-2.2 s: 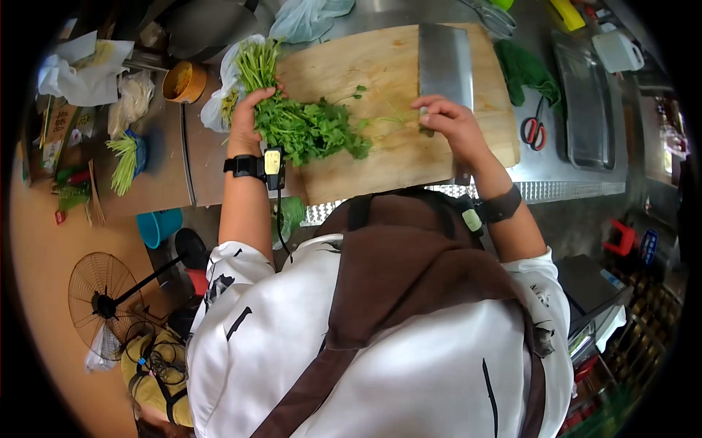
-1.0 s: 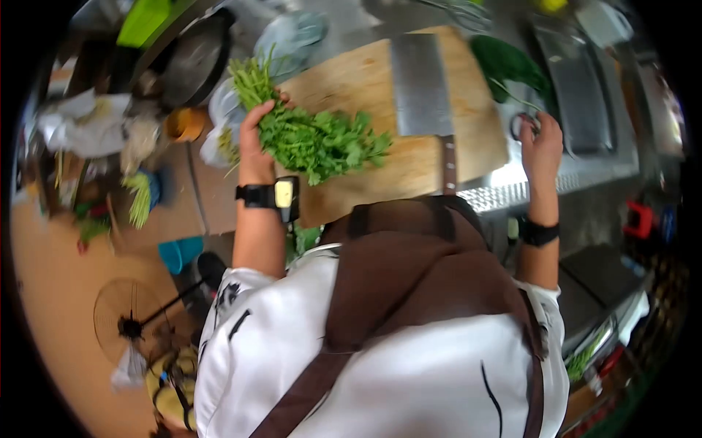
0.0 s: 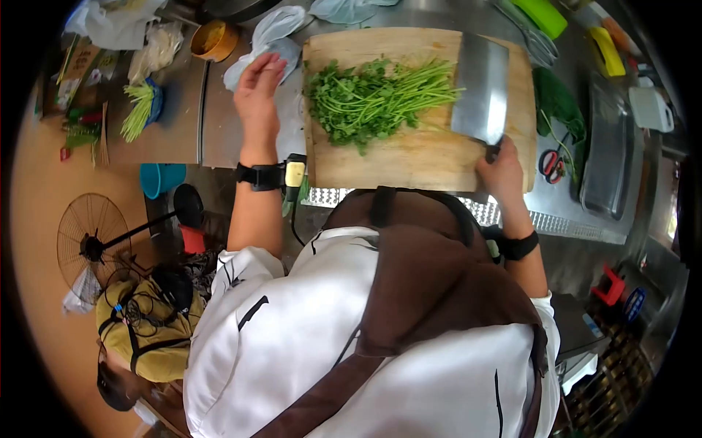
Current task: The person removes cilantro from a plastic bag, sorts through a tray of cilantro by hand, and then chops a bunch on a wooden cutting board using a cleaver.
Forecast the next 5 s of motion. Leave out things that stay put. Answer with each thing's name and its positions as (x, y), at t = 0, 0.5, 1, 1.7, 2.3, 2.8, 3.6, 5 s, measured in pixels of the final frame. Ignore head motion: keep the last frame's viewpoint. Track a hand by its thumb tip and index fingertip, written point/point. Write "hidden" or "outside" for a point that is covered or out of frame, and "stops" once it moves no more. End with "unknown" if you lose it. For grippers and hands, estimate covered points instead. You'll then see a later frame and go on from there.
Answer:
bunch of cilantro: (375, 99) (373, 98) (373, 102) (370, 109) (376, 115) (379, 115) (382, 112) (380, 120)
left hand: (273, 62)/(271, 51) (332, 110)/(323, 85) (356, 125)/(345, 110) (361, 147)/(343, 101) (347, 150)/(343, 113) (409, 128)/(408, 87) (336, 136)/(333, 119) (348, 190)/(359, 180)
right hand: (482, 154)/(503, 133) (502, 133)/(508, 121) (386, 117)/(383, 106) (373, 127)/(374, 120) (445, 98)/(437, 89) (444, 86)/(433, 78) (578, 136)/(585, 134) (411, 70)/(412, 57)

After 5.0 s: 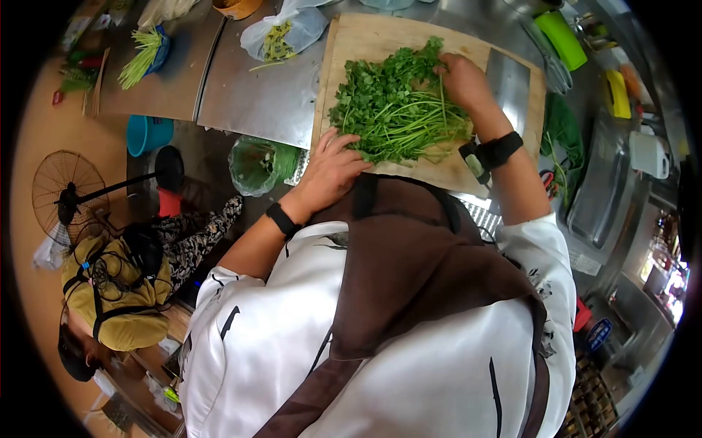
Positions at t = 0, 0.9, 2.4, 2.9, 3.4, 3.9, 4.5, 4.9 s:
bunch of cilantro: (395, 107) (385, 107) (382, 107) (379, 102) (371, 112) (398, 93) stops
left hand: (353, 170)/(367, 161) (317, 127)/(309, 120) (315, 131)/(316, 134) (313, 150)/(316, 148) (310, 146)/(317, 144) (311, 148)/(317, 143) (303, 141)/(313, 132) (284, 140)/(293, 134)
right hand: (437, 66)/(440, 55) (411, 101)/(421, 49) (382, 62)/(384, 40) (381, 22)/(380, 6) (400, 61)/(390, 45) (323, 141)/(325, 133) (320, 114)/(321, 111) (380, 72)/(377, 65)

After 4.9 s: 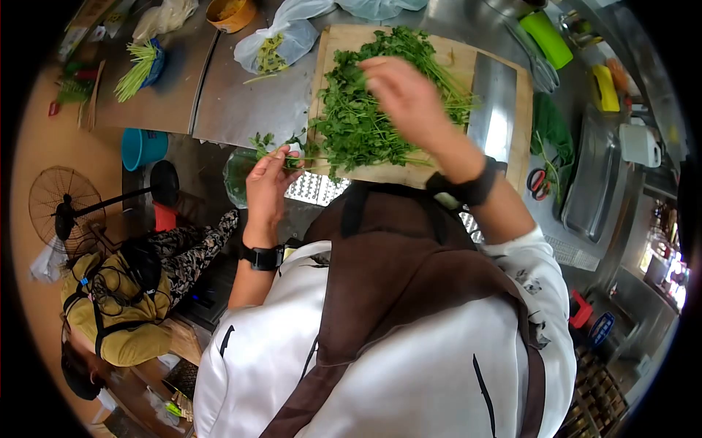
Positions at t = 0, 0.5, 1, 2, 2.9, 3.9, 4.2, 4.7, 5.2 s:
bunch of cilantro: (378, 104) (378, 104) (378, 104) (389, 118) (372, 102) (359, 96) (420, 85) (426, 100) (418, 106)
steel cleaver with wooden handle: (493, 113) (493, 113) (493, 113) (493, 114) (458, 98) (420, 68) (511, 110) (519, 146) (518, 145)
left hand: (279, 151)/(288, 145) (302, 71)/(320, 62) (386, 75)/(382, 62) (422, 161)/(433, 109) (411, 128)/(405, 69) (388, 85)/(375, 61) (447, 65)/(434, 39) (475, 138)/(473, 81) (455, 141)/(469, 96)
right hand: (371, 81)/(367, 74) (537, 123)/(534, 121) (551, 160)/(555, 160) (502, 172)/(520, 166) (486, 172)/(493, 161) (450, 125)/(456, 129) (516, 179)/(518, 183) (521, 204)/(518, 206) (521, 190)/(516, 192)

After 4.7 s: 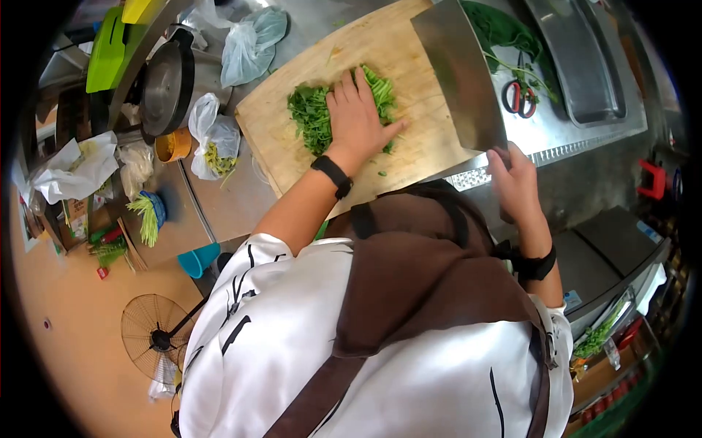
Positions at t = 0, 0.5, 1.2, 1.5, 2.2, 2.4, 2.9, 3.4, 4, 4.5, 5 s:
bunch of cilantro: (342, 112) (341, 120) (350, 122) (362, 118) (360, 126) (358, 126) (351, 131) (349, 139) (345, 138) (323, 147) (332, 156)
steel cleaver with wooden handle: (461, 82) (462, 80) (458, 83) (472, 76) (443, 66) stops
left hand: (403, 115)/(355, 68) (391, 129)/(367, 82) (393, 126)/(373, 84) (401, 119)/(378, 73) (393, 89)/(378, 71) (377, 77)/(373, 66) (389, 98)/(372, 93) (387, 113)/(383, 109) (390, 124)/(385, 118) (384, 130)/(381, 111) (392, 122)/(385, 104)
right hand: (491, 152)/(493, 152) (483, 134)/(483, 138) (487, 137)/(488, 142) (495, 135)/(500, 136) (471, 105)/(489, 107) (405, 123)/(419, 141) (388, 105)/(397, 119) (395, 117)/(397, 124) (406, 121)/(398, 119) (309, 143)/(313, 134) (312, 135)/(314, 131)

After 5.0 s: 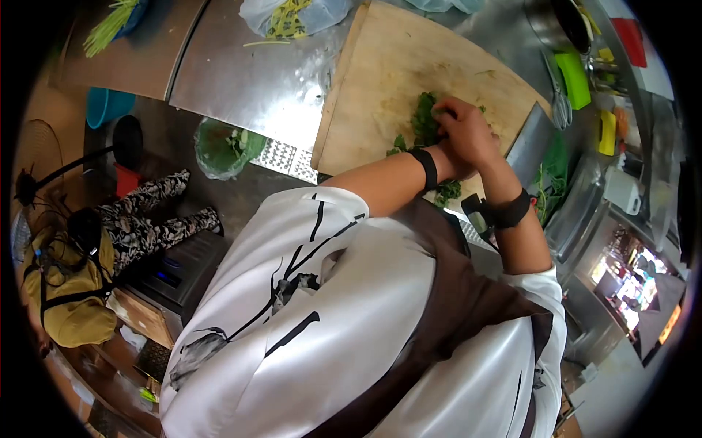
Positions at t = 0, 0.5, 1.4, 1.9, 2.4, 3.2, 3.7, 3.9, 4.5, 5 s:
bunch of cilantro: (433, 142) (451, 145) (472, 155) (472, 151) (470, 147) stops
steel cleaver with wooden handle: (530, 148) (530, 148) (534, 175) (512, 164) (509, 139) (509, 162) (509, 155) (490, 131) (486, 125) (505, 162)
left hand: (487, 164)/(495, 150) (490, 160)/(490, 157) (493, 167)/(499, 166) (494, 166)/(498, 164) (492, 165)/(496, 162) (492, 163)/(498, 159) (491, 164)/(496, 159) (491, 166)/(496, 161) stops
right hand: (439, 113)/(436, 108) (573, 152)/(572, 142) (520, 221)/(521, 213) (526, 232)/(528, 223) (524, 202)/(525, 205) (525, 227)/(526, 228) (527, 226)/(528, 229) (511, 196)/(512, 198) (509, 194)/(508, 193) (524, 230)/(524, 231)

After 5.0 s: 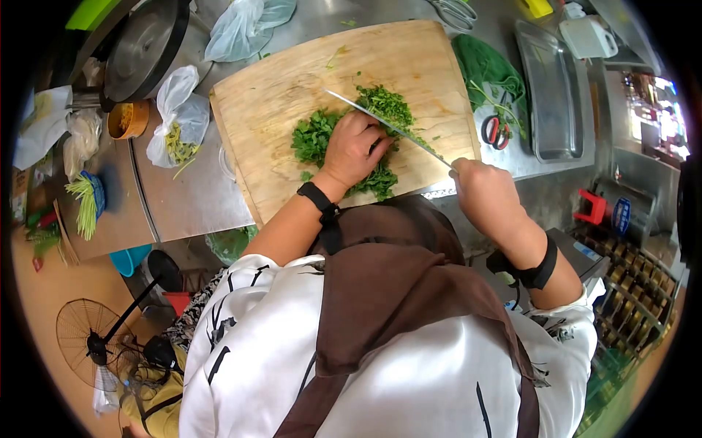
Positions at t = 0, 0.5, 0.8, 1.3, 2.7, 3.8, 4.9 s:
steel cleaver with wooden handle: (389, 126) (377, 106) (363, 113) (383, 125) (348, 107) (355, 121) (358, 117)
left hand: (387, 139)/(381, 133) (383, 141)/(379, 135) (381, 139)/(378, 131) (380, 140)/(378, 133) (374, 142)/(368, 134) (370, 145)/(365, 136) (366, 145)/(360, 137)
right hand: (462, 175)/(465, 176) (448, 157)/(450, 156) (435, 156)/(438, 157) (455, 173)/(456, 172) (413, 141)/(415, 141) (431, 159)/(430, 159) (431, 162)/(439, 165)

